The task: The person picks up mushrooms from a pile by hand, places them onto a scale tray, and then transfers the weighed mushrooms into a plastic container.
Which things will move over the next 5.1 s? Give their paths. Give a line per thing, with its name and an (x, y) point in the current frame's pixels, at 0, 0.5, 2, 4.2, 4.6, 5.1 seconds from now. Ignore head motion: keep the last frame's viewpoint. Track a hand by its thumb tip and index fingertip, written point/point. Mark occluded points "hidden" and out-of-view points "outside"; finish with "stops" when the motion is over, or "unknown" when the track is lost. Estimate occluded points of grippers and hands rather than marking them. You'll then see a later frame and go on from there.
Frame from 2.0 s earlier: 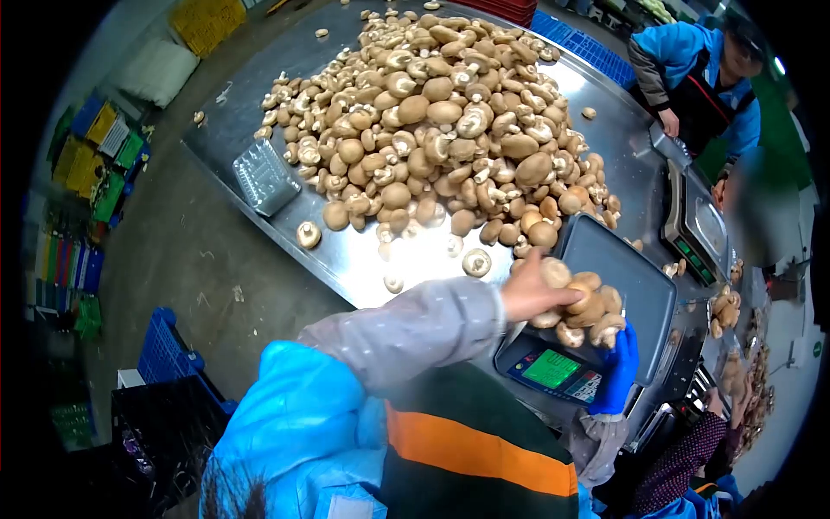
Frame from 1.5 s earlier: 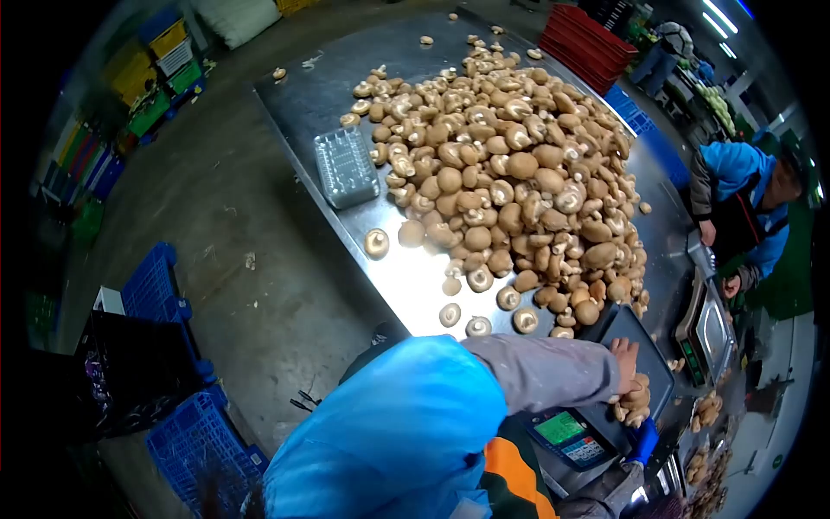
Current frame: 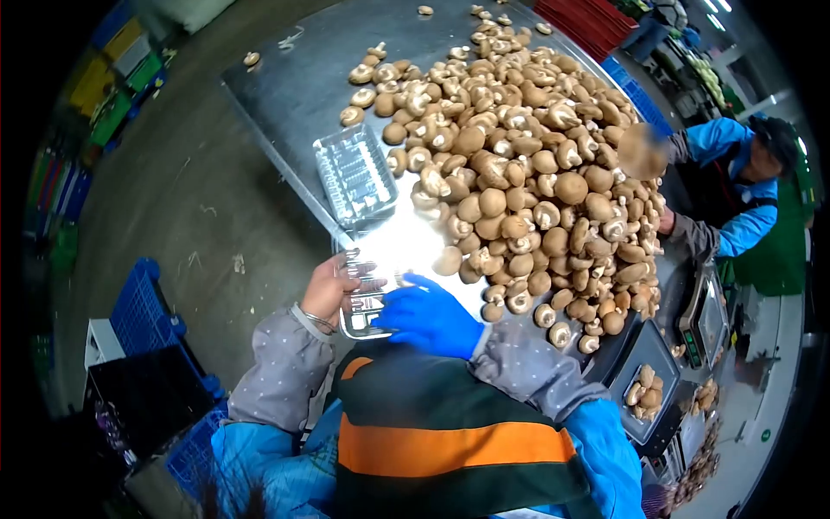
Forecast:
clear plastic tray of mushrooms: (645, 393) (645, 393) (645, 393) (681, 396) (695, 396) (694, 383)
clear plastic tray of mushrooms: (371, 293) (426, 255) (564, 314) (598, 349) (598, 340) (603, 343)
left hand: (352, 277)/(355, 250) (400, 266)/(376, 238) (555, 334)/(553, 313) (592, 354)/(595, 344) (593, 349)/(596, 337) (595, 352)/(600, 339)
right hand: (399, 331)/(386, 313) (452, 271)/(449, 263) (576, 366)/(588, 333) (668, 411)/(670, 406) (683, 401)/(680, 405) (684, 395)/(685, 391)

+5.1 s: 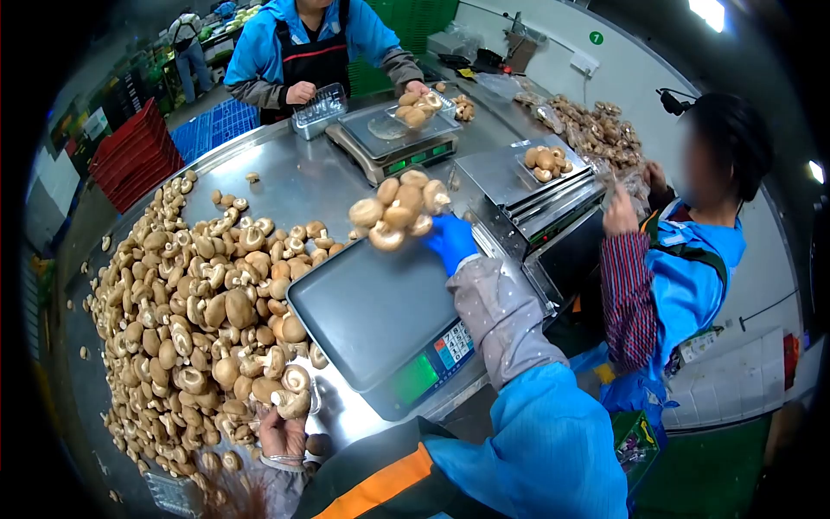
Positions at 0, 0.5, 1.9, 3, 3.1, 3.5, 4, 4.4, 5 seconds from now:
clear plastic tray of mushrooms: (399, 211) (383, 269) (425, 219) (474, 168) (477, 168) (486, 163) (474, 163) stops
clear plastic tray of mushrooms: (278, 384) hidden (285, 398) (276, 399) (277, 396) (282, 384) (328, 315) (370, 302) (370, 298)
round brown mushroom: hidden hidden hidden hidden hidden hidden (298, 291) (335, 289) (326, 292)
right hand: (422, 224)/(421, 217) (414, 274)/(408, 265) (456, 225)/(449, 218) (492, 179)/(499, 174) (494, 176)/(502, 171) (505, 166)/(513, 164) (389, 289)/(381, 282) (403, 272)/(397, 265) (421, 332)/(418, 285)

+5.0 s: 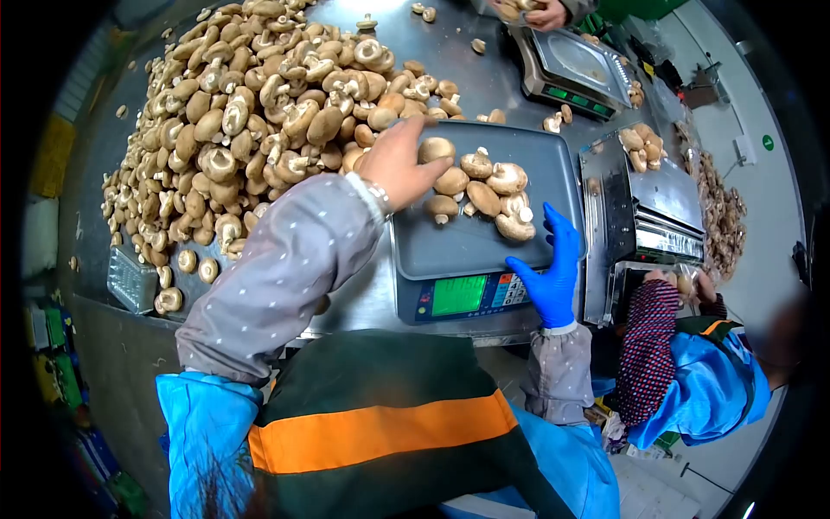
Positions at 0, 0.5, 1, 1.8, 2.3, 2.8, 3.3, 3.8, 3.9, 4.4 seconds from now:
clear plastic tray of mushrooms: (477, 192) (477, 192) (477, 192) (477, 192) (477, 192) (477, 192) (477, 192) (481, 212) (486, 212) (498, 220)
round brown mushroom: (436, 152) (442, 138) (369, 167) stops
brown mushroom with white stem: hidden hidden hidden hidden (356, 179) (424, 167) (451, 151) (465, 184) (464, 184) (469, 190)
left hand: (444, 158)/(428, 121) (442, 156)/(455, 120) (475, 215)/(482, 144) (318, 214)/(311, 188) (374, 203)/(351, 160) (435, 180)/(425, 135) (462, 165)/(451, 125) (490, 202)/(468, 158) (488, 197)/(461, 156) (469, 201)/(470, 164)
right hand: (514, 258)/(548, 211) (545, 218)/(551, 192) (498, 222)/(544, 152) (541, 226)/(555, 182) (541, 211)/(550, 178) (495, 165)/(499, 132) (487, 145)/(482, 137) (490, 172)/(487, 158) (504, 167)/(501, 153) (535, 208)/(547, 184)

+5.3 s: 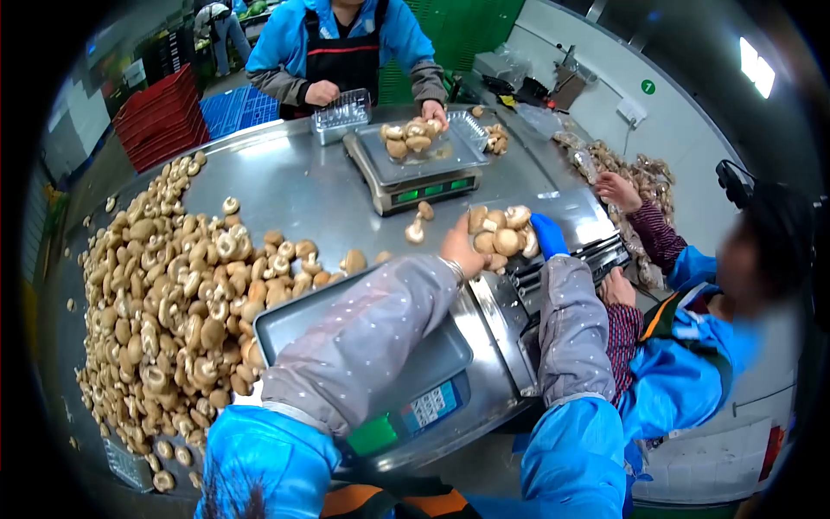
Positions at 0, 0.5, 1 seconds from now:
left hand: (493, 259)/(468, 214) (360, 369)/(362, 346) (195, 515)/(193, 506)
right hand: (530, 216)/(526, 215) (408, 276)/(405, 250) (158, 499)/(127, 484)

